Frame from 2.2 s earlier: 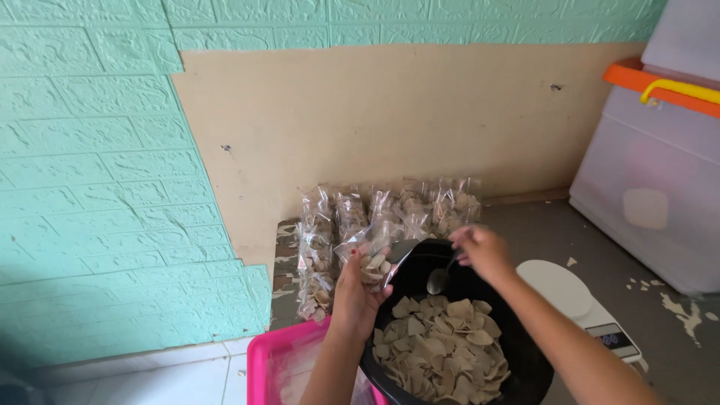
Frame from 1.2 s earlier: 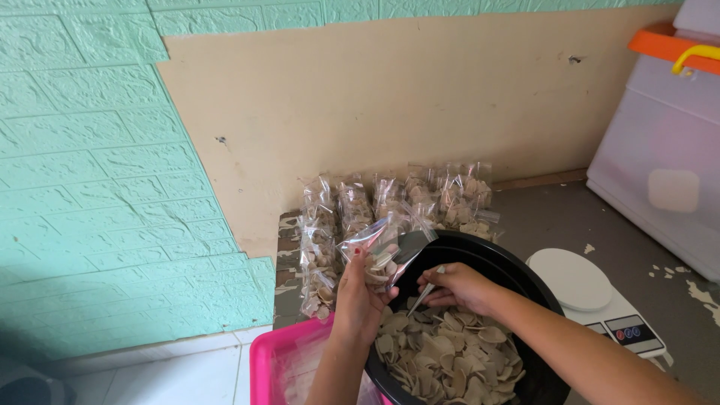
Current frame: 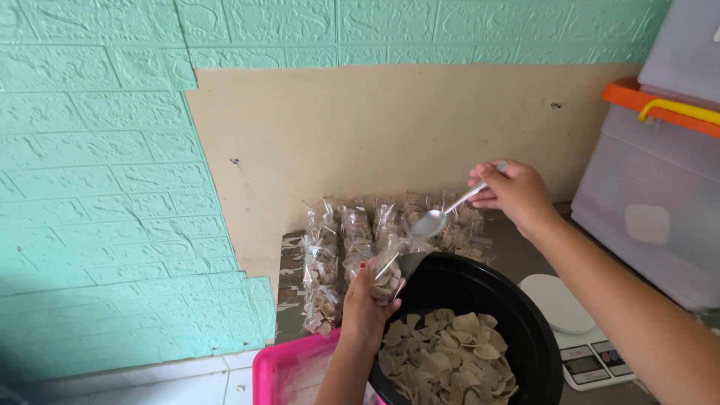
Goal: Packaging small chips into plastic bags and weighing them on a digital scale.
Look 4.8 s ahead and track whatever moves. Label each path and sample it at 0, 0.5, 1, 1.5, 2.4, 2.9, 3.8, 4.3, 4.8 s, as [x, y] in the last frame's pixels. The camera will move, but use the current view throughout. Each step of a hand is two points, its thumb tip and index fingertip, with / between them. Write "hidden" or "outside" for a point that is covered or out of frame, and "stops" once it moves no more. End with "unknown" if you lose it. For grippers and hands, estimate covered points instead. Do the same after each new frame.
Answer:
metal spoon: [453, 206] [432, 286] [419, 312] [419, 315] [435, 295] [472, 201] [436, 310] [427, 318] [430, 306]
clear plastic bag of chips: [388, 273] [370, 266] [380, 266] [383, 267] [379, 269] [392, 275] [389, 271] stops
left hand: [363, 267]/[377, 258] [345, 269]/[368, 258] [355, 264]/[377, 258] [355, 266]/[370, 261] [353, 268]/[368, 260] [366, 270]/[377, 261] [363, 267]/[375, 261] stops
right hand: [480, 170]/[471, 177] [439, 261]/[433, 264] [422, 289]/[417, 300] [420, 291]/[416, 302] [445, 268]/[437, 277] [496, 169]/[486, 176] [439, 286]/[433, 295] [428, 296]/[423, 307] [438, 282]/[430, 291]

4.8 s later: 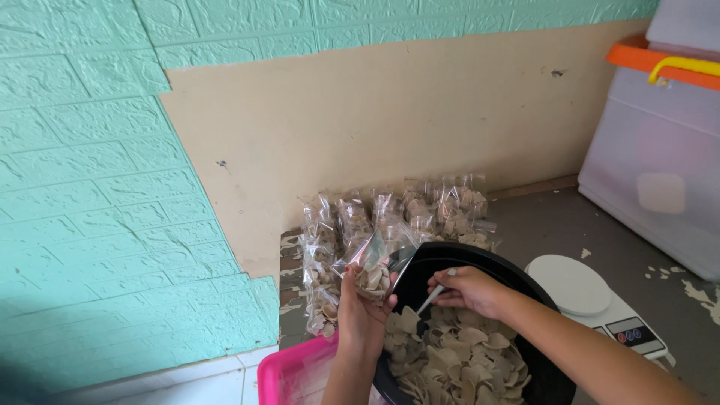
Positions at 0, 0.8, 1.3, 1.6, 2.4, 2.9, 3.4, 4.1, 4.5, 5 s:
metal spoon: [430, 299] [453, 188] [454, 229] [446, 275] [418, 308] [429, 289] [473, 198] [400, 183] [464, 198] hidden
clear plastic bag of chips: [377, 267] [383, 276] [375, 274] [373, 272] [372, 269] [372, 268] [380, 271] [348, 266] [360, 267] [372, 270]
left hand: [350, 270]/[362, 267] [355, 272]/[369, 259] [349, 274]/[366, 260] [349, 274]/[364, 261] [365, 271]/[360, 256] [356, 268]/[359, 253] [358, 267]/[363, 254] [326, 272]/[349, 253] [353, 272]/[359, 266] [349, 271]/[368, 256]
right hand: [436, 274]/[429, 283] [462, 162]/[455, 171] [482, 187]/[468, 202] [453, 233]/[444, 244] [415, 283]/[411, 295] [429, 261]/[424, 273] [484, 167]/[474, 177] [415, 143]/[406, 154] [483, 165]/[465, 173] [403, 265]/[405, 272]

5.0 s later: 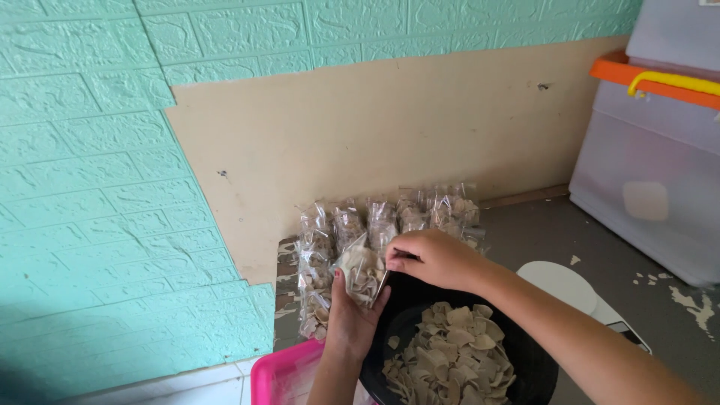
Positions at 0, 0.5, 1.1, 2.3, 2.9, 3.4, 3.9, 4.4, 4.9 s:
clear plastic bag of chips: [362, 271] [561, 257] [565, 287] [564, 290] [549, 245] [474, 215] stops
left hand: [341, 272]/[361, 259] [347, 274]/[361, 264] [348, 274]/[360, 267] [345, 279]/[354, 273] [335, 292]/[348, 287] unknown
right hand: [390, 265]/[392, 272] [573, 239]/[577, 246] [584, 293]/[587, 296] [578, 293]/[584, 303] [566, 238]/[557, 242] [490, 215]/[484, 218] [497, 207]/[481, 200] [458, 188]/[441, 191] [378, 282]/[386, 288]

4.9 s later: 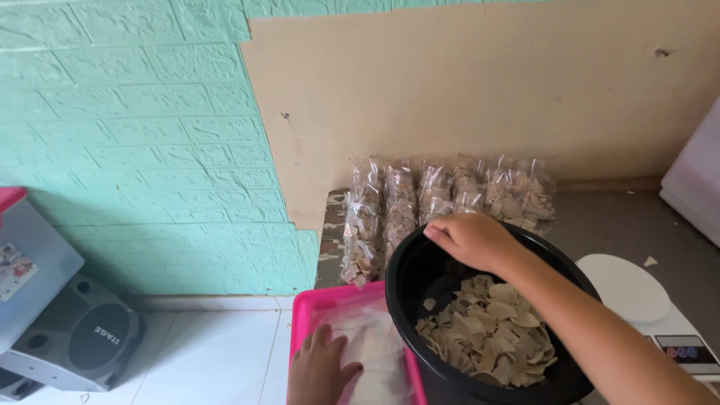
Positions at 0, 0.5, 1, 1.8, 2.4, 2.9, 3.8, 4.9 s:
metal spoon: hidden hidden hidden hidden hidden [517, 177] [499, 203] [489, 221]
clear plastic bag: hidden [356, 327] [359, 325] [337, 303] [449, 241] [451, 238] [450, 252] [493, 298]
left hand: [360, 368]/[341, 347] [338, 352]/[337, 344] [367, 340]/[339, 327] [337, 320]/[320, 303] [439, 241]/[437, 232] [440, 236]/[445, 234] [443, 239]/[450, 242] [453, 254]/[452, 248]
right hand: [427, 230]/[434, 240] [430, 230]/[429, 240] [415, 245]/[436, 259] [418, 247]/[430, 262] [453, 205]/[452, 224] [566, 161]/[541, 165] [536, 165]/[513, 178] [509, 174]/[490, 193]

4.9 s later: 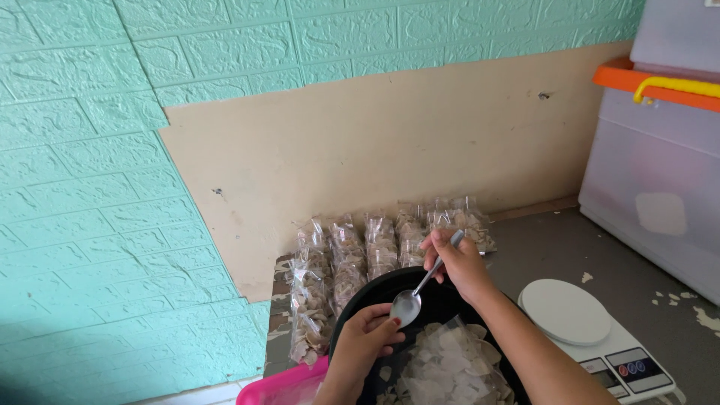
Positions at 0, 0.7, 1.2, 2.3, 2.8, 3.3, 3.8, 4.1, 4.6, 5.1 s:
metal spoon: [426, 279] [434, 272] [458, 235] [407, 295] [402, 282] [401, 282] [399, 273] [403, 281] [449, 242] [436, 313]
clear plastic bag: [444, 360] [449, 366] [395, 309] [386, 320] [377, 307] [378, 307] [378, 303] [379, 303] [378, 297] [377, 294]
left hand: [397, 319]/[398, 311] [431, 375]/[441, 357] [381, 303]/[391, 303] [363, 297]/[371, 292] [340, 297]/[355, 285] [343, 297]/[362, 286] stops
right hand: [434, 231]/[422, 250] [444, 225]/[433, 244] [506, 208]/[475, 216] [409, 264]/[397, 262] [410, 274]/[404, 271] [407, 277]/[402, 274] [408, 267]/[403, 263] [408, 275]/[403, 271] [471, 213]/[458, 219] [435, 311]/[447, 329]

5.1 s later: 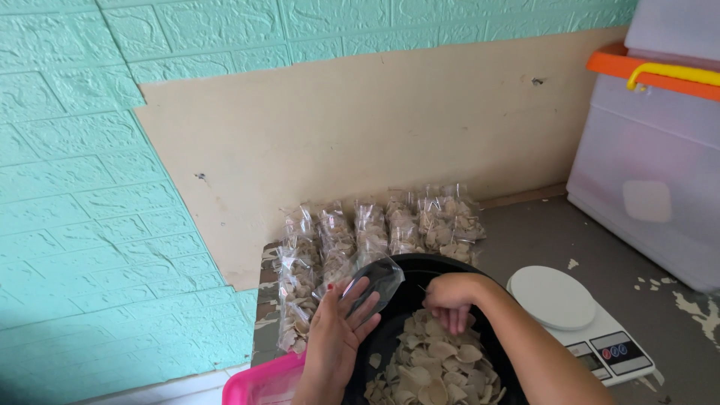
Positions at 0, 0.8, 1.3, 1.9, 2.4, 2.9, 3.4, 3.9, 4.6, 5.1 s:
metal spoon: [428, 301] [433, 283] [417, 286] [400, 292] [397, 293] [439, 276] [416, 220] [450, 290] [409, 319] [415, 308]
clear plastic bag: [369, 283] [369, 286] [370, 288] [365, 289] [357, 284] [356, 288] [364, 287] [364, 299] [366, 287] [365, 285]
right hand: [426, 299]/[438, 318] [426, 246]/[421, 260] [413, 259]/[409, 273] [402, 269]/[395, 284] [406, 265]/[397, 277] [458, 247]/[450, 253] [436, 187]/[425, 193] [463, 255]/[455, 261] [405, 294]/[402, 308] [417, 285]/[411, 293]

